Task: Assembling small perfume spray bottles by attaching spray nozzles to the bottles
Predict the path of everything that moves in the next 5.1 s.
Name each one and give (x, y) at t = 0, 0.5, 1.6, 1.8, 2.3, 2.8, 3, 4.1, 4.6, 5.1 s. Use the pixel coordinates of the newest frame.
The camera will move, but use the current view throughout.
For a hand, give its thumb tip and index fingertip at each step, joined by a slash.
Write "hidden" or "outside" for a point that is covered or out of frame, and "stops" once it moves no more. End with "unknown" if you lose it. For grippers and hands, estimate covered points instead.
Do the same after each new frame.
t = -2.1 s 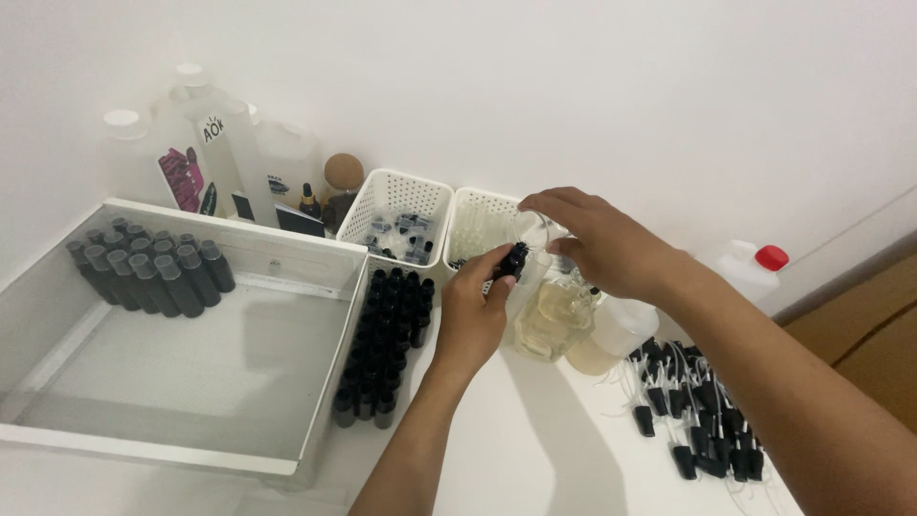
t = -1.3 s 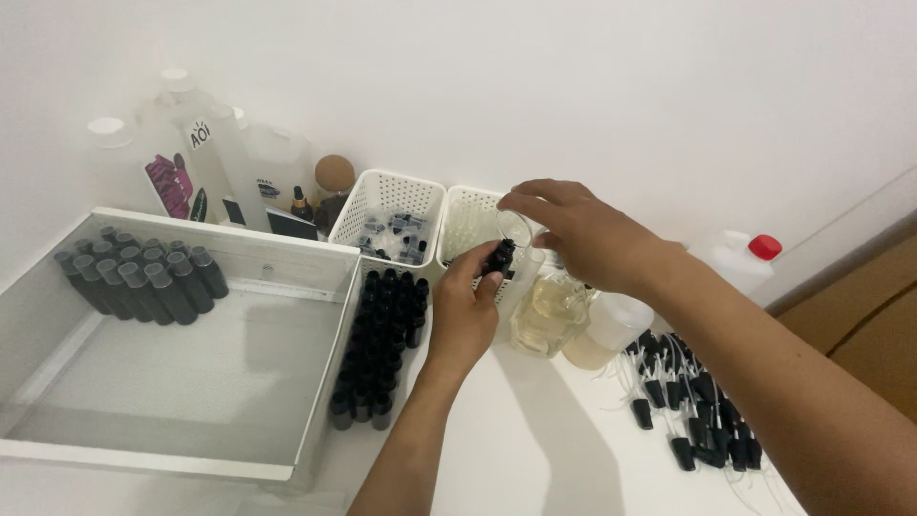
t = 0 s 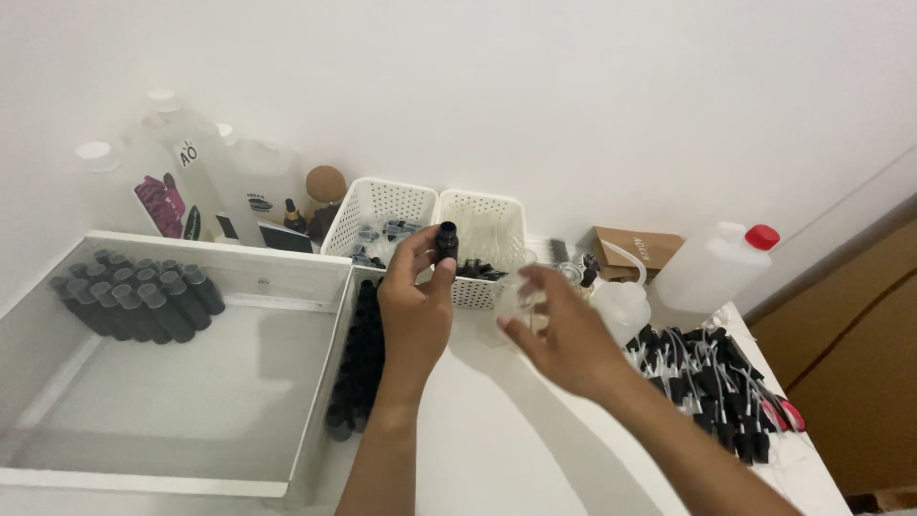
small black perfume bottle: (444, 249) (447, 252) (457, 256) (461, 256) (484, 264) (515, 286) (507, 289) (470, 279) (473, 290) (491, 279)
small clear glass beaker: (520, 301) (587, 419) (610, 449) stops
black spray nozzle with dip tube: hidden hidden (754, 359) (823, 301) (651, 289) (584, 275) (561, 268) (480, 247) (481, 243) (498, 238)
left hand: (448, 263)/(436, 229) (449, 263)/(437, 233) (460, 270)/(448, 241) (463, 270)/(454, 240) (490, 278)/(484, 245) (519, 292)/(532, 263) (522, 295)/(530, 269) (460, 257)/(481, 264) (460, 254)/(485, 271) (480, 269)/(499, 268)
right hand: (506, 329)/(524, 278) (572, 441)/(585, 404) (742, 363)/(754, 354) (811, 307)/(826, 292) (641, 300)/(669, 275) (579, 285)/(576, 259) (554, 275)/(545, 261) (486, 256)/(469, 241) (468, 257)/(457, 248) (482, 249)/(482, 253)

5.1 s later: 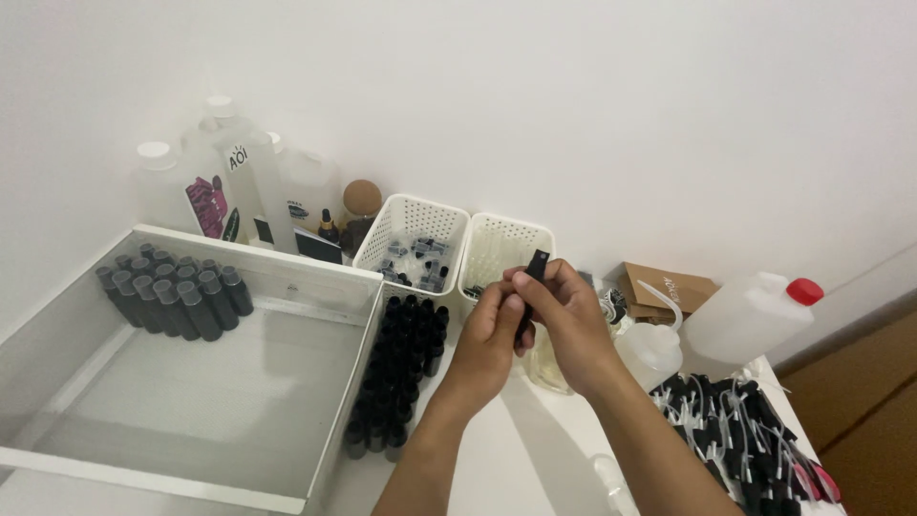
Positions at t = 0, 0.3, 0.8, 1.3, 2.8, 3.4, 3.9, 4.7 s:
small black perfume bottle: (524, 308) (528, 317) (530, 297) (510, 290) (594, 293) (577, 291) (543, 306) (527, 273)
black spray nozzle with dip tube: (536, 268) (544, 264) (549, 259) (510, 241) (608, 235) (579, 235) (539, 258) (528, 228)
small clear plastic cap: hidden hidden hidden hidden hidden (487, 188) (540, 247) (529, 218)
left hand: (514, 296)/(532, 297) (522, 303)/(544, 305) (524, 303)/(538, 305) (515, 292)/(504, 272) (434, 260)/(432, 255) (487, 183)/(485, 180) (542, 246)/(539, 226) (528, 207)/(544, 220)
right hand: (520, 278)/(518, 281) (545, 267)/(517, 267) (547, 257)/(519, 271) (534, 287)/(513, 260) (601, 309)/(583, 282) (582, 308)/(585, 289) (549, 313)/(546, 290) (620, 297)/(616, 294)

